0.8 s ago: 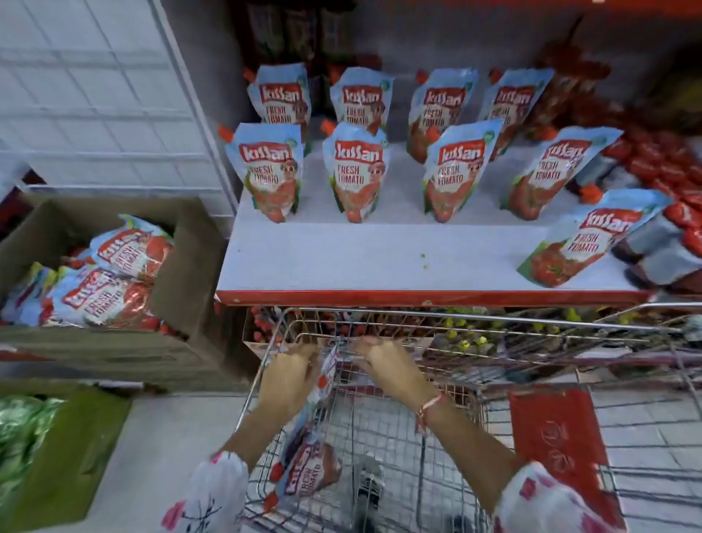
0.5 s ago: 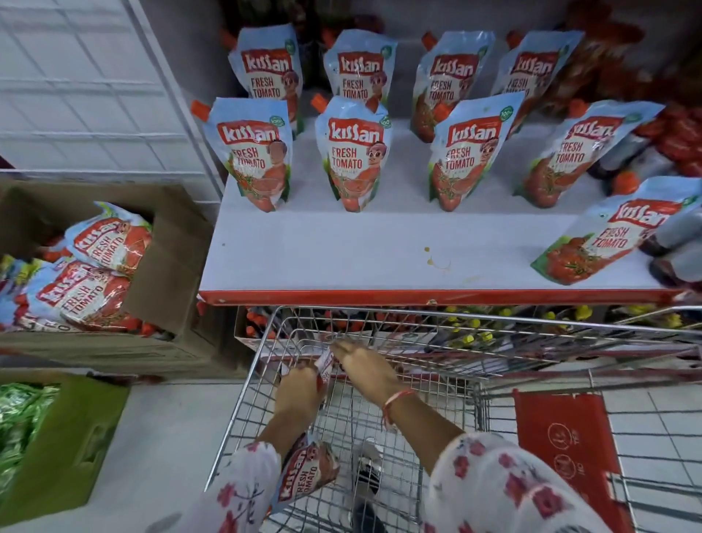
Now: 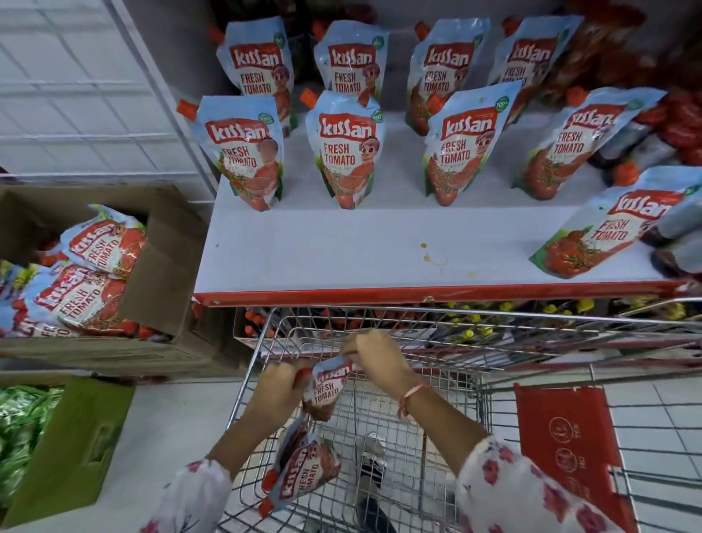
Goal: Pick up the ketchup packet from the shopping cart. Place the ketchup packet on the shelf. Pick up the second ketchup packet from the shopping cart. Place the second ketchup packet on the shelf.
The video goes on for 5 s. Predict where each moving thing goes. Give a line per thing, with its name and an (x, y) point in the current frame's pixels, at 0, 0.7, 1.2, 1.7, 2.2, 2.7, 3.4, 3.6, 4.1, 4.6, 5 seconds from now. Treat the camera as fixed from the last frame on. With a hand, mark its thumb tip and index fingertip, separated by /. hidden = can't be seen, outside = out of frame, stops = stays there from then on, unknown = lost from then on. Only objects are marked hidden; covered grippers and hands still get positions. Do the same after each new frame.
Kissan tomato ketchup pouch: (326, 387) (424, 249) (490, 218) (486, 231) (499, 222) stops
Kissan tomato ketchup pouch: (306, 468) (306, 468) (306, 468) (306, 468) (306, 468) (303, 473) (313, 469) (326, 465) (336, 422) (337, 255) (342, 240)
left hand: (307, 373)/(314, 367) (401, 193)/(411, 167) (465, 166)/(476, 150) (474, 197)/(483, 167) (350, 347)/(353, 325) (269, 464)/(263, 464) (307, 478)/(304, 464) (307, 460)/(309, 444) (305, 383)/(298, 356) (318, 194)/(303, 167) (328, 199)/(314, 181)
right hand: (345, 356)/(342, 348) (499, 186)/(494, 173) (563, 157)/(563, 149) (545, 186)/(551, 174) (400, 331)/(394, 318) (319, 459)/(312, 441) (333, 476)/(322, 459) (345, 450)/(327, 427) (393, 332)/(379, 323) (427, 151)/(418, 145) (411, 169)/(404, 164)

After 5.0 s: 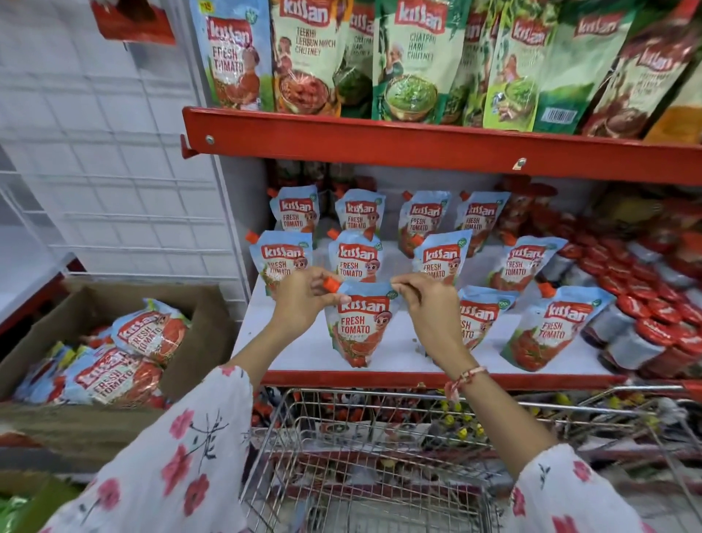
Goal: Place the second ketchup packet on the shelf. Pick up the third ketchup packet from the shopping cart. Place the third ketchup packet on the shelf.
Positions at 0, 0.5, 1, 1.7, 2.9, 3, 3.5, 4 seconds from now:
Kissan tomato ketchup pouch: (360, 322) (354, 330) (330, 347) stops
Kissan tomato ketchup pouch: outside outside outside outside (262, 355) (258, 333) (265, 327) (263, 328)
left hand: (346, 299)/(338, 288) (342, 310)/(335, 296) (315, 345)/(304, 326) outside (239, 312)/(235, 300) (236, 285)/(232, 276) (243, 291)/(239, 286) (241, 292)/(238, 286)
right hand: (401, 282)/(397, 279) (396, 293)/(392, 291) (379, 336)/(379, 319) (323, 521)/(308, 509) (314, 317)/(312, 312) (307, 293)/(305, 285) (297, 290)/(301, 288) (299, 288)/(298, 282)

